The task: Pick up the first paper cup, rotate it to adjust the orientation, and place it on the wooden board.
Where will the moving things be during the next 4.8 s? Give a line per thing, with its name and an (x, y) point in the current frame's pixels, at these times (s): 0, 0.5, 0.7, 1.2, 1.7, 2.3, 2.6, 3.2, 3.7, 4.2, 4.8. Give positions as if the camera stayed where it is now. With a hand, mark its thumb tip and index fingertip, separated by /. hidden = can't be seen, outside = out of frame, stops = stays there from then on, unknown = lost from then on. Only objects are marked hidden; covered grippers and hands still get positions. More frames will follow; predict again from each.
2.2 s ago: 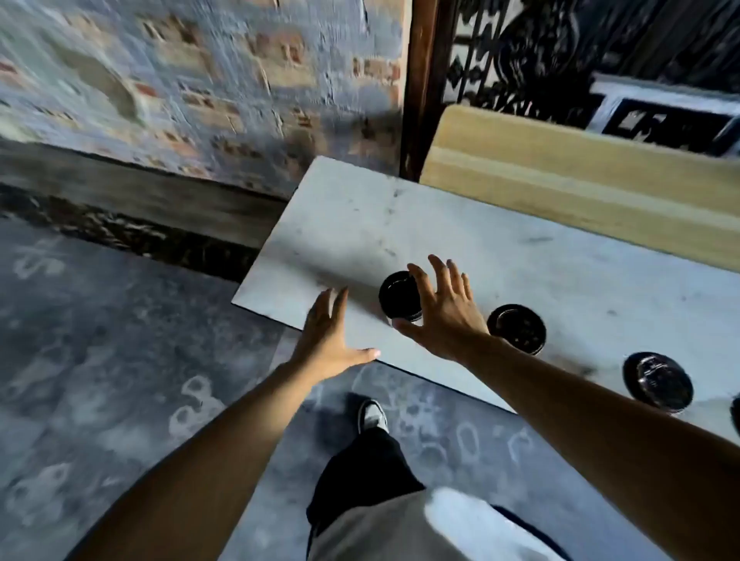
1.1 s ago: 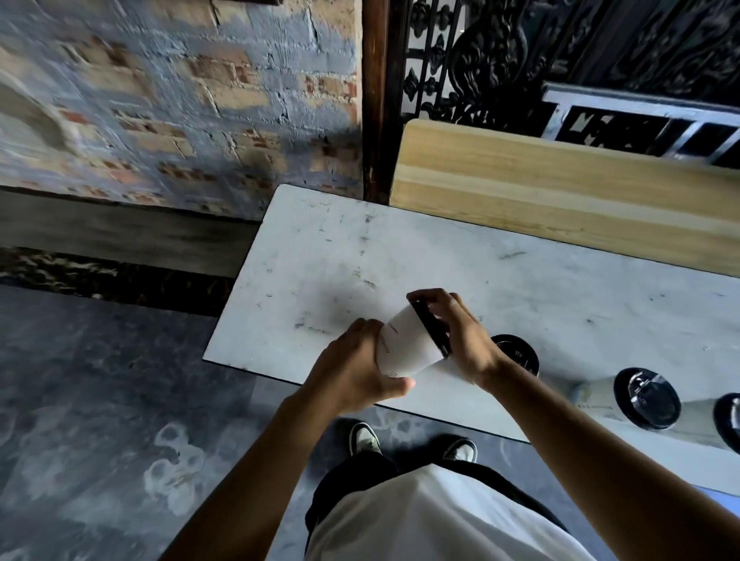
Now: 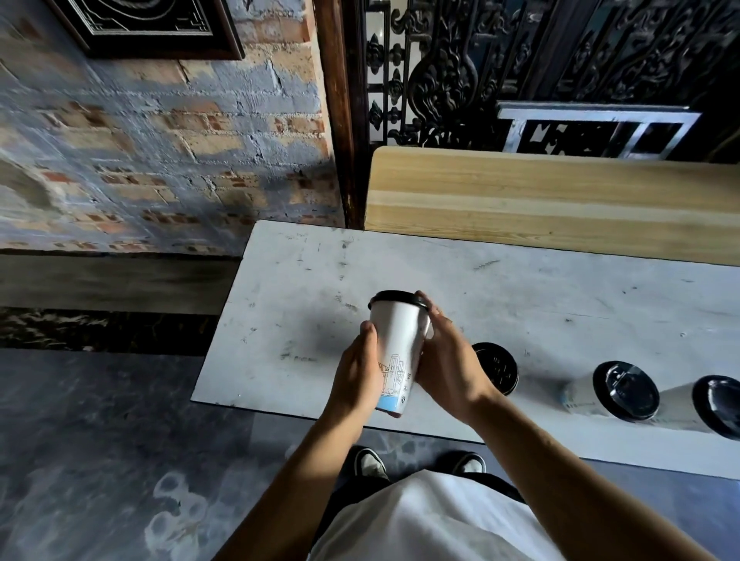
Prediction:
white paper cup with black lid: (397, 350) (396, 345) (396, 347) (397, 339) (404, 335) (408, 327) (413, 327) (406, 323) (400, 326) (400, 317) (389, 309)
left hand: (368, 319)/(394, 335) (370, 310)/(397, 339) (375, 315)/(375, 328) (361, 314)/(362, 302) (358, 327)/(373, 305) (381, 322)/(378, 309) (374, 326)/(390, 313) (381, 326)/(375, 317) (360, 340)/(379, 312) (375, 320)/(369, 315) (362, 316)/(360, 302)
right hand: (422, 306)/(406, 301) (420, 322)/(414, 286) (412, 320)/(410, 296) (427, 327)/(416, 290) (424, 317)/(417, 295) (428, 321)/(413, 297) (430, 317)/(407, 306) (429, 327)/(427, 291) (419, 338)/(416, 293) (423, 332)/(424, 289) (407, 312)/(406, 293)

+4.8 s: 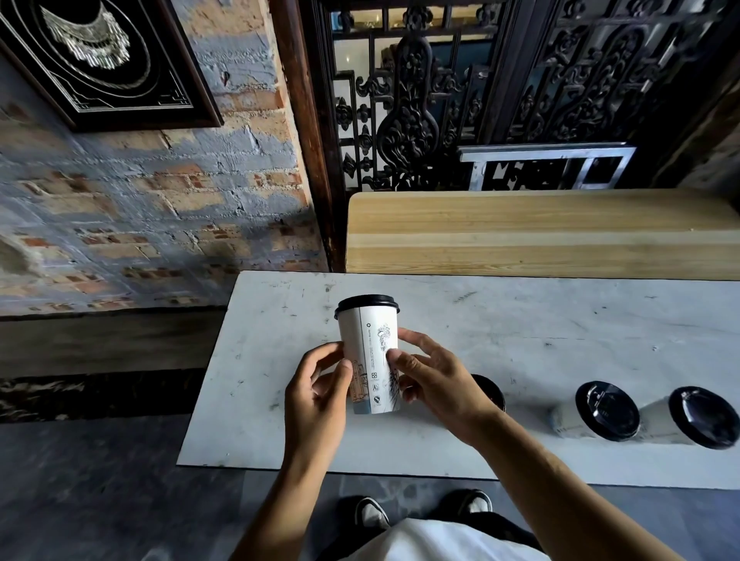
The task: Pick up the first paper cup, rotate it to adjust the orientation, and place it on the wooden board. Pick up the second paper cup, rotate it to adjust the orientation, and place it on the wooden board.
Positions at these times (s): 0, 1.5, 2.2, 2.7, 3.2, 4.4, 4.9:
white paper cup with black lid: (371, 353) (360, 220) stops
white paper cup with black lid: (488, 392) (488, 392) (488, 392) (488, 392) (484, 401) (543, 346) (523, 339)
left hand: (346, 361)/(344, 348) (360, 241)/(353, 224) (359, 279)/(344, 251) (400, 388)/(395, 348) (480, 438)/(478, 399) (527, 381)/(493, 332) (526, 369)/(481, 332)
right hand: (390, 354)/(388, 335) (365, 239)/(370, 222) (382, 263)/(389, 245) (442, 331)/(458, 309) (481, 430)/(494, 391) (532, 312)/(494, 315) (511, 295)/(480, 304)

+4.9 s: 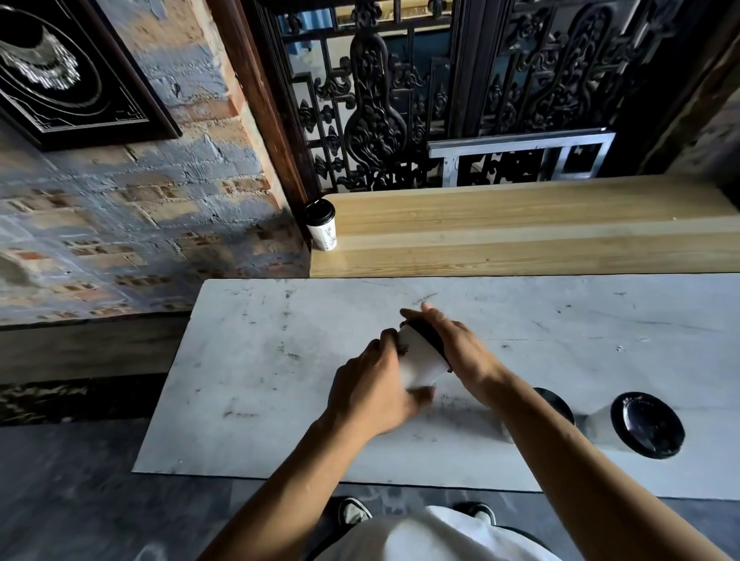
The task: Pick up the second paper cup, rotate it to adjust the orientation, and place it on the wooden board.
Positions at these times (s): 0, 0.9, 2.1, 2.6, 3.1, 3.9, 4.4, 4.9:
white paper cup with black lid: (421, 354) (396, 371) (401, 368) (400, 364) (400, 363) (398, 361) (400, 363) (411, 362)
left hand: (436, 382)/(399, 344) (365, 328)/(403, 366) (358, 374)/(380, 349) (382, 369)/(369, 353) (359, 378)/(376, 346) (361, 372)/(369, 354) (369, 372)/(372, 358) (382, 372)/(384, 355)
right hand: (425, 306)/(400, 314) (419, 353)/(414, 312) (424, 359)/(416, 336) (430, 362)/(423, 330) (422, 369)/(407, 350) (422, 371)/(421, 337) (423, 377)/(412, 334) (430, 377)/(414, 351)

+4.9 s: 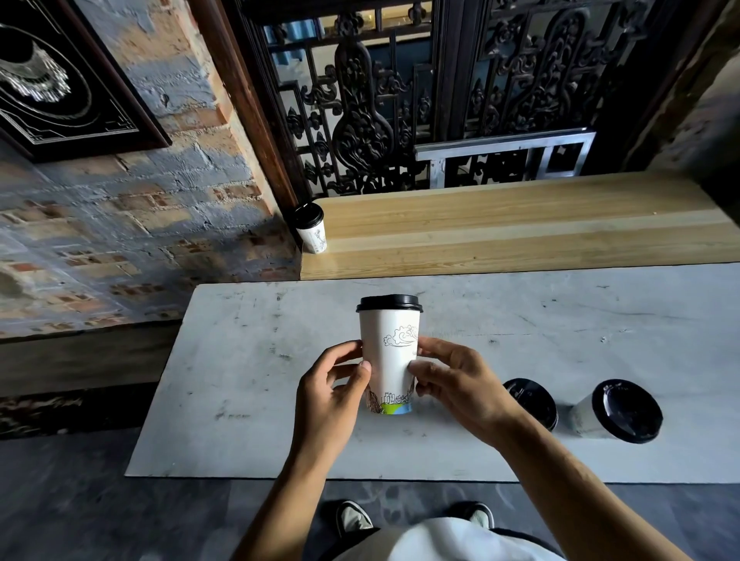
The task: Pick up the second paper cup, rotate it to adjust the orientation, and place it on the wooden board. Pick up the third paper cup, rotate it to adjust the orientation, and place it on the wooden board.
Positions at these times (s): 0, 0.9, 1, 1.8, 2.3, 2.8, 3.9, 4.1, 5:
white paper cup with black lid: (390, 353) (380, 244) (380, 230) (379, 221) stops
white paper cup with black lid: (530, 405) (530, 405) (530, 405) (530, 405) (530, 405) (530, 405) (544, 388) (545, 388) (520, 375)
left hand: (364, 365)/(365, 347) (377, 273)/(368, 249) (373, 258)/(366, 237) (372, 248)/(364, 228) (385, 277)/(377, 259) (482, 453)/(445, 407) (551, 431)/(520, 384) (554, 429)/(522, 383) (504, 345)/(517, 363)
right hand: (410, 367)/(395, 343) (390, 265)/(390, 244) (385, 251)/(388, 232) (386, 248)/(390, 230) (414, 270)/(424, 248) (528, 410)/(514, 359) (555, 343)/(526, 349) (554, 344)/(523, 349) (545, 350)/(528, 323)

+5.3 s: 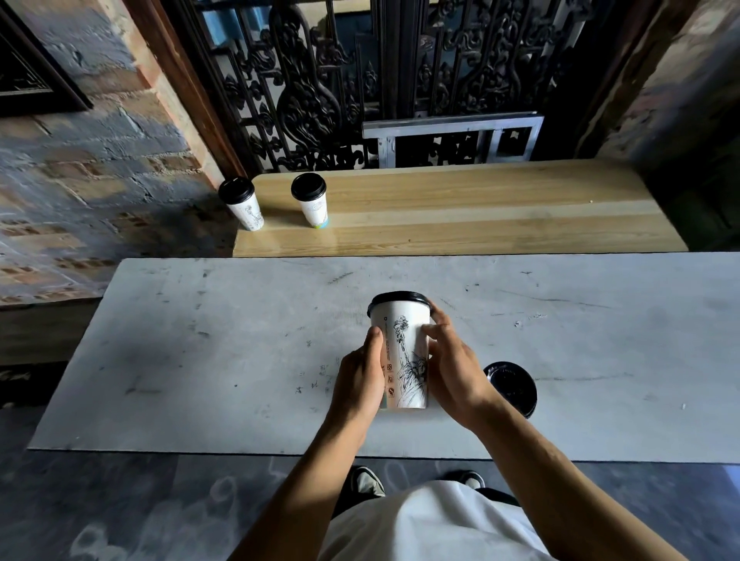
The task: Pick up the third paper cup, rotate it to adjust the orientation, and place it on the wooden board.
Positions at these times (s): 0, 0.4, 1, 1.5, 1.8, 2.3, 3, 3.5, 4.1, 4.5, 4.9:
white paper cup with black lid: (402, 349) (399, 349) (394, 344) (394, 336) (395, 339) (394, 338) (392, 343) (391, 335) (403, 325) (423, 285) (407, 243)
left hand: (376, 326)/(392, 362) (371, 330)/(379, 317) (360, 342)/(376, 321) (364, 336)/(366, 323) (361, 344)/(370, 325) (366, 337)/(368, 335) (353, 348)/(368, 327) (372, 335)/(367, 327) (375, 334)/(374, 317) (399, 305)/(392, 277) (396, 270)/(381, 242)
right hand: (424, 327)/(411, 300) (411, 327)/(408, 309) (421, 331)/(417, 306) (431, 337)/(414, 314) (420, 334)/(416, 314) (423, 333)/(408, 311) (409, 343)/(397, 325) (415, 344)/(414, 311) (419, 335)/(416, 308) (429, 310)/(428, 272) (412, 275)/(409, 248)

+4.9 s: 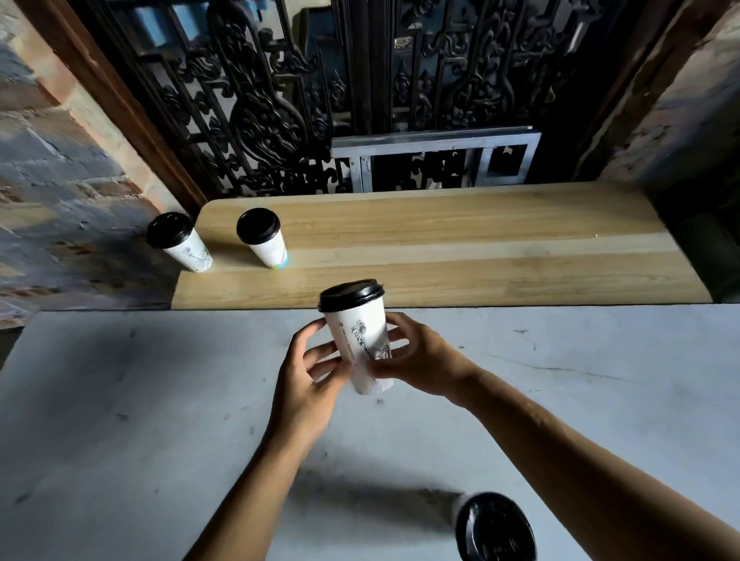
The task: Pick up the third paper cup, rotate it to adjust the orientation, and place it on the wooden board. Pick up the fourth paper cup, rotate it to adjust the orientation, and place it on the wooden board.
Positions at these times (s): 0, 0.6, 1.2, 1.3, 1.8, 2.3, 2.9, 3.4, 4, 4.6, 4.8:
white paper cup with black lid: (360, 337) (347, 227) (352, 233) stops
white paper cup with black lid: (491, 527) (491, 527) (491, 527) (491, 527) (491, 527) (491, 527) (487, 537) (516, 545) (532, 531) (549, 538) (541, 513)
left hand: (350, 362)/(330, 324) (339, 256)/(334, 232) (344, 266)/(330, 240) (339, 267)/(325, 241) (347, 321)/(366, 313) outside/(408, 501) outside/(481, 525) outside/(494, 528) outside/(487, 478) outside/(502, 483) outside/(501, 478)
right hand: (371, 369)/(369, 326) (356, 251)/(358, 234) (353, 268)/(366, 243) (353, 269)/(376, 238) (421, 286)/(435, 266) (513, 493)/(508, 443) (511, 536)/(496, 490) (532, 486)/(502, 493) (544, 462)/(497, 461) (550, 471)/(510, 467) (567, 448)/(514, 442)

